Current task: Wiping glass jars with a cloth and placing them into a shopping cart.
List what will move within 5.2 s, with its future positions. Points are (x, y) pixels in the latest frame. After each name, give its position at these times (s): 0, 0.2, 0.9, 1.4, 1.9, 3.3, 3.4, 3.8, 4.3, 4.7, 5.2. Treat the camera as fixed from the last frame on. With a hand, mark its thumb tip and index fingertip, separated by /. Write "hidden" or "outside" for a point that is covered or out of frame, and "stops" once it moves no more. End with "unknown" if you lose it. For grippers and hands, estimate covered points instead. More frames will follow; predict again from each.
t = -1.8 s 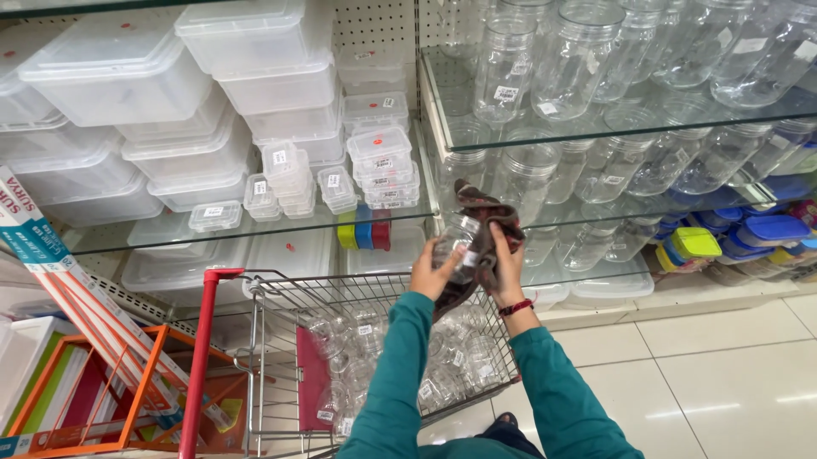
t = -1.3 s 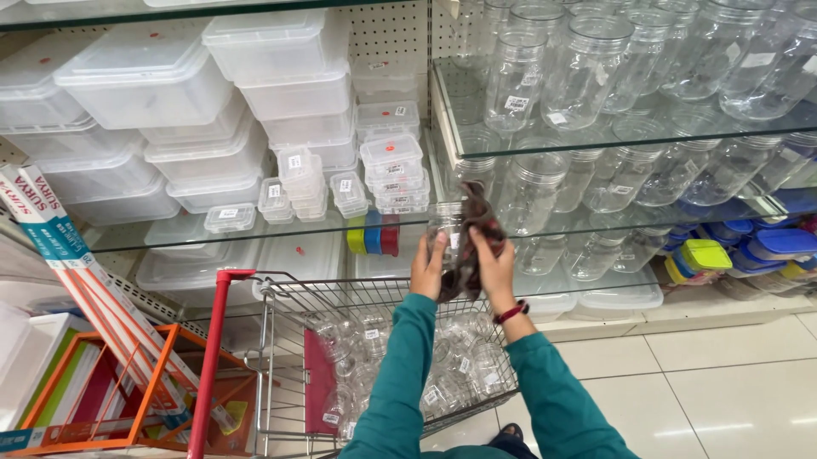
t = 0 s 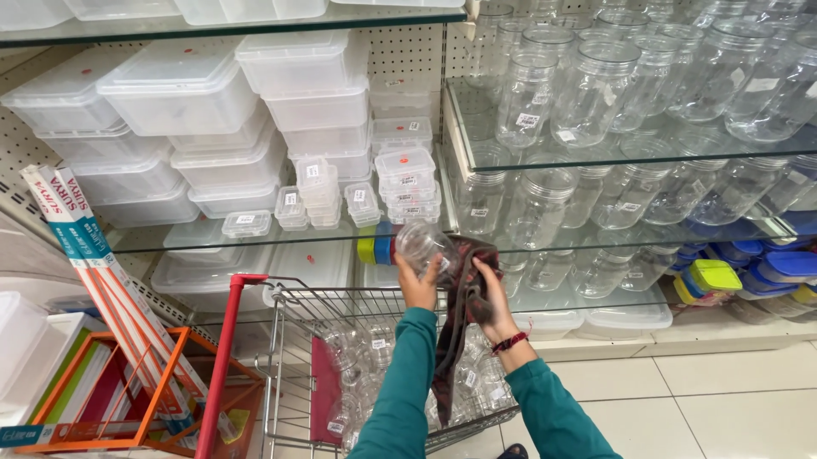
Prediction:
dark brown patterned cloth: (465, 291) (473, 299) (481, 343) stops
clear lidded jar: (425, 250) (442, 262) (438, 265) (616, 115) outside outside outside outside outside outside hidden
left hand: (438, 255)/(395, 248) (461, 275)/(425, 252) (455, 274)/(420, 258) (583, 134)/(566, 101) outside outside outside outside outside (539, 81)/(550, 47) (428, 267)/(427, 249)
right hand: (480, 263)/(469, 262) (488, 266)/(478, 270) (463, 309)/(470, 273) (584, 165)/(635, 112) outside outside outside outside outside (590, 72)/(610, 34) (462, 277)/(465, 255)

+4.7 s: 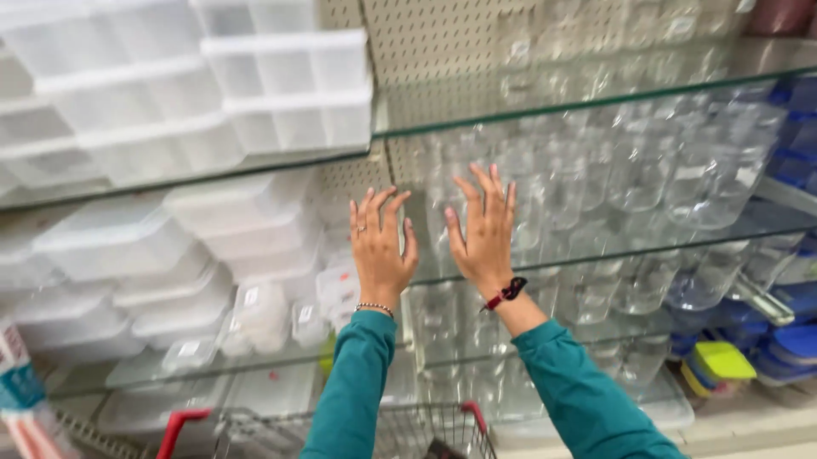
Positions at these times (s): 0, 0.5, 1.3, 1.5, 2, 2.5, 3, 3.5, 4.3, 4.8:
dark brown patterned cloth: (443, 450) (443, 450) outside outside (400, 454) (401, 414) (400, 398) (407, 415) (427, 449) outside
small clear lidded jar: hidden hidden hidden outside outside (385, 400) (376, 376) (404, 382) (417, 400) (386, 399)
left hand: (405, 221)/(404, 194) (360, 399)/(358, 378) outside outside outside (390, 420)/(375, 383) (381, 381)/(360, 364) (395, 389)/(393, 369) (420, 423)/(390, 387) (405, 413)/(369, 393)
right hand: (449, 210)/(456, 177) (400, 406)/(401, 379) outside/(413, 453) outside/(407, 455) (413, 427)/(402, 417) (411, 382)/(405, 372) (413, 370)/(411, 357) (432, 366)/(421, 362) (453, 383)/(436, 388) (426, 431)/(431, 426)

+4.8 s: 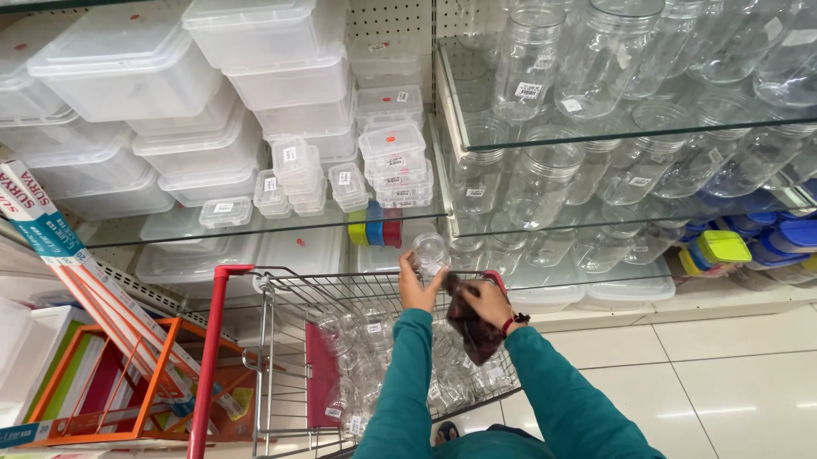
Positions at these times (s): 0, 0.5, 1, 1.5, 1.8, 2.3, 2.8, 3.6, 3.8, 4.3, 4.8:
dark brown patterned cloth: (472, 325) (472, 355) (472, 355) (472, 355) (472, 355) (472, 355) (472, 355) (472, 355) (472, 355) (472, 355) (456, 344)
small clear lidded jar: (430, 255) (493, 189) outside outside outside outside outside outside outside hidden hidden
left hand: (447, 268)/(411, 250) (479, 208)/(468, 170) outside outside outside outside outside outside (512, 20)/outside (404, 285)/(396, 258) (367, 338)/(329, 329)
right hand: (460, 286)/(462, 283) (506, 202)/(510, 177) outside outside outside outside outside outside outside (452, 260)/(450, 236) (441, 350)/(450, 305)

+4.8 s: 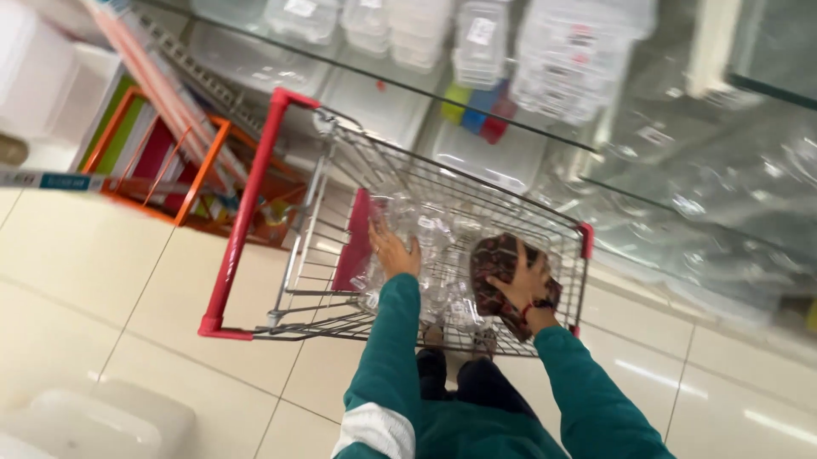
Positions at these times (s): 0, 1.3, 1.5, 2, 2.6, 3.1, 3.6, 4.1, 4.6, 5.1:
dark brown patterned cloth: (504, 278) (485, 204) (550, 241) (614, 274) (625, 223) (602, 303) (637, 255) (591, 272) (560, 281) (533, 279)
clear lidded jar: hidden (475, 209) (531, 211) (584, 216) (566, 211) (620, 205) (615, 209) (606, 199) (610, 205) (525, 222)
left hand: (415, 237)/(378, 213) (458, 189)/(468, 194) (506, 187)/(510, 190) (594, 252)/(595, 191) (548, 173)/(547, 161) (612, 205)/(603, 166) (657, 227)/(621, 181) (661, 242)/(600, 197) (649, 269)/(621, 199) (561, 253)/(521, 209)
right hand: (486, 279)/(519, 237) (497, 208)/(485, 194) (579, 201)/(579, 180) (648, 192)/(635, 201) (628, 245)/(622, 215) (678, 225)/(668, 187) (691, 225)/(645, 201) (655, 225)/(649, 195) (647, 223)/(606, 208) (543, 247)/(552, 232)

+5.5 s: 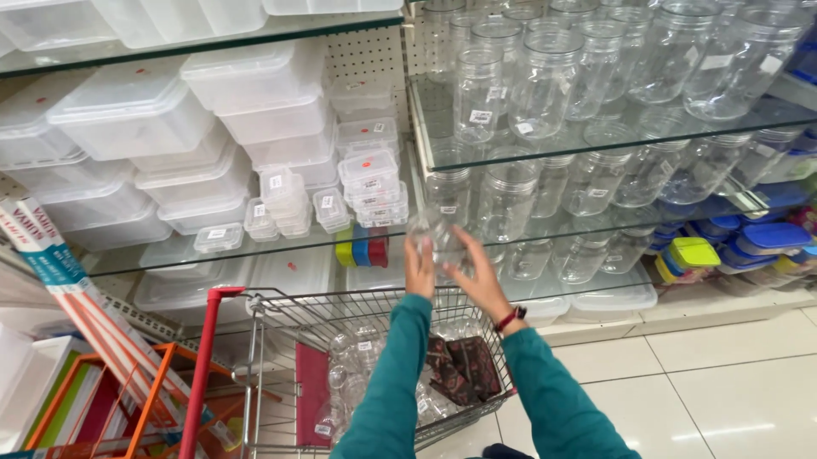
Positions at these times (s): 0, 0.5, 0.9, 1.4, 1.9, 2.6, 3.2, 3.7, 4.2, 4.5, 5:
dark brown patterned cloth: (462, 368) (462, 368) (462, 368) (462, 368) (462, 368) (462, 368) (462, 368) (462, 368) (462, 368) (457, 361) (446, 364)
clear lidded jar: (437, 242) outside outside outside outside outside outside hidden hidden hidden hidden
left hand: (427, 241)/(415, 228) (558, 14)/outside outside outside outside outside outside (409, 125)/(403, 96) (367, 325)/(357, 306) (378, 352)/(349, 338) (397, 347)/(371, 334)
right hand: (444, 265)/(456, 227) (576, 38)/outside outside outside outside outside outside (437, 108)/(446, 75) (407, 324)/(407, 297) (433, 368)/(441, 346) (445, 376)/(436, 351)

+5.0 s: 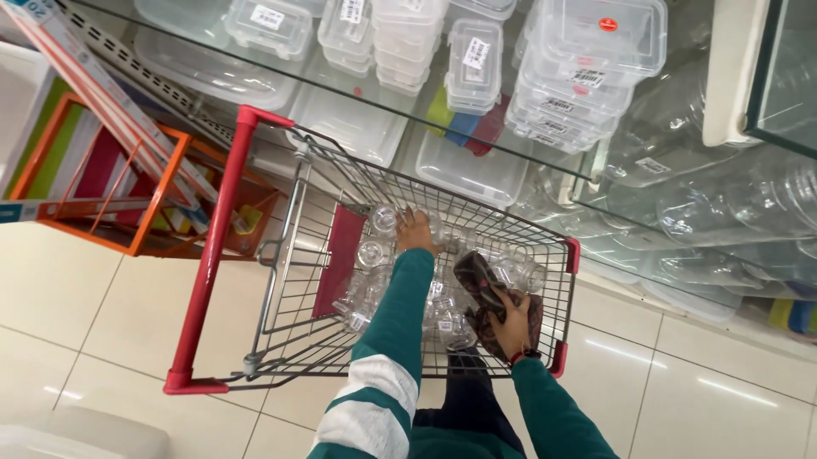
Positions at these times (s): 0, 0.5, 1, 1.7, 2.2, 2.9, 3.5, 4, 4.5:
dark brown patterned cloth: (495, 301) (498, 290) (468, 320) (505, 338) (491, 331) (459, 372) (483, 342) (477, 336) (489, 300)
clear lidded jar: (415, 227) (413, 241) (443, 249) (472, 263) (459, 258) (442, 241) (483, 246) (486, 236) (475, 256)
left hand: (446, 247)/(421, 215) (433, 251)/(407, 220) (416, 215)/(432, 203) (480, 303)/(455, 224) (469, 293)/(456, 230) (448, 225)/(430, 200) (459, 241)/(459, 201) (479, 243)/(488, 222) (503, 285)/(441, 231)
right hand: (489, 314)/(493, 284) (501, 291)/(511, 285) (472, 270)/(490, 232) (512, 249)/(516, 249) (501, 236)/(502, 249) (472, 288)/(484, 236) (538, 245)/(502, 236) (539, 234)/(508, 231) (535, 241)/(513, 248)

